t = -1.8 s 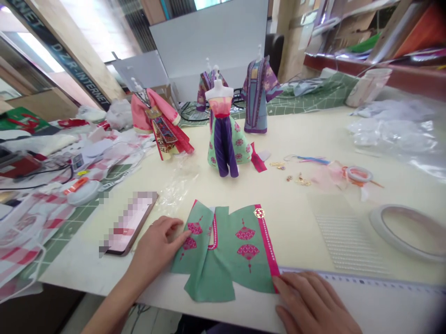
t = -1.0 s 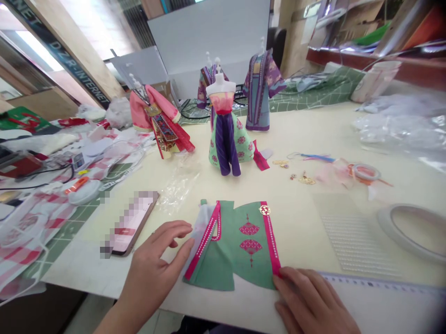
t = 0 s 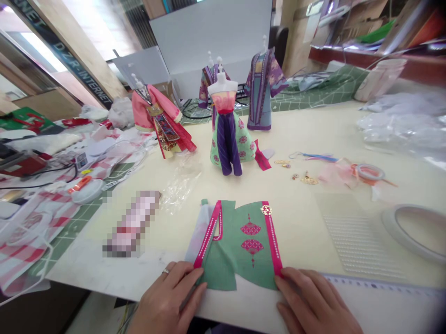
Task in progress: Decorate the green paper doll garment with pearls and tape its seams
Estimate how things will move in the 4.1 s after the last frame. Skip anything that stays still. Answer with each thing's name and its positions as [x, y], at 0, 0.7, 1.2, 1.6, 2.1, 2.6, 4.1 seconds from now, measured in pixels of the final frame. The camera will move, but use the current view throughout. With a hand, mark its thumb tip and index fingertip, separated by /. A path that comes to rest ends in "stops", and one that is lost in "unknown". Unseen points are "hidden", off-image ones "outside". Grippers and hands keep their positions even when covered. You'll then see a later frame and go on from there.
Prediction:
left hand: [200, 284]/[204, 272] [200, 292]/[209, 278] [224, 288]/[235, 267] [271, 264]/[276, 243] [274, 262]/[278, 239] [285, 290]/[291, 260] outside/[373, 300]
right hand: [292, 298]/[276, 279] [292, 298]/[278, 276] [283, 298]/[273, 271] [284, 295]/[274, 270] [284, 295]/[274, 271] [436, 282]/[419, 256] [342, 219]/[335, 210]

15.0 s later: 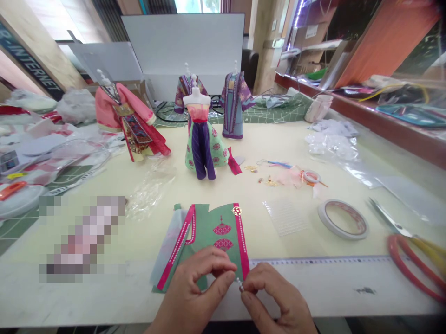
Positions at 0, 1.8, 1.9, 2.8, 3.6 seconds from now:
thin strip of pearls: [239, 283] [226, 264] [223, 261] [229, 281] [225, 288]
left hand: [230, 271]/[237, 278] [212, 267]/[212, 279] [212, 267]/[211, 278] [215, 283]/[215, 296] [213, 284]/[212, 301]

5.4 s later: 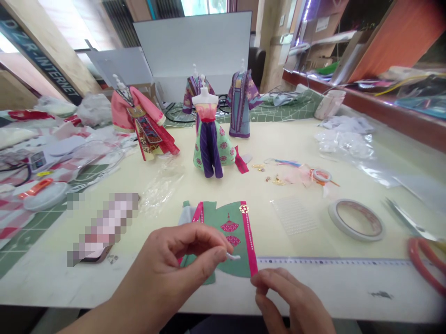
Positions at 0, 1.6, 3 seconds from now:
thin strip of pearls: [233, 257] [243, 284] [246, 223]
left hand: [228, 250]/[228, 258] [239, 249]/[234, 261] [242, 212]/[242, 218]

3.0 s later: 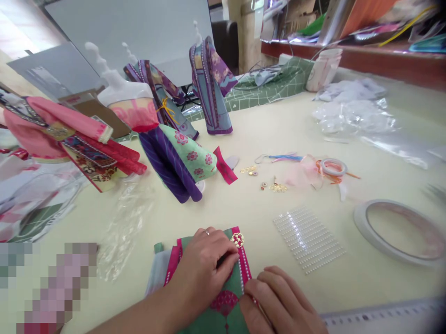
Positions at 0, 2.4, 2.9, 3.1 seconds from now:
left hand: [235, 252]/[235, 261] [233, 249]/[237, 251] [235, 249]/[237, 258] [235, 248]/[238, 255]

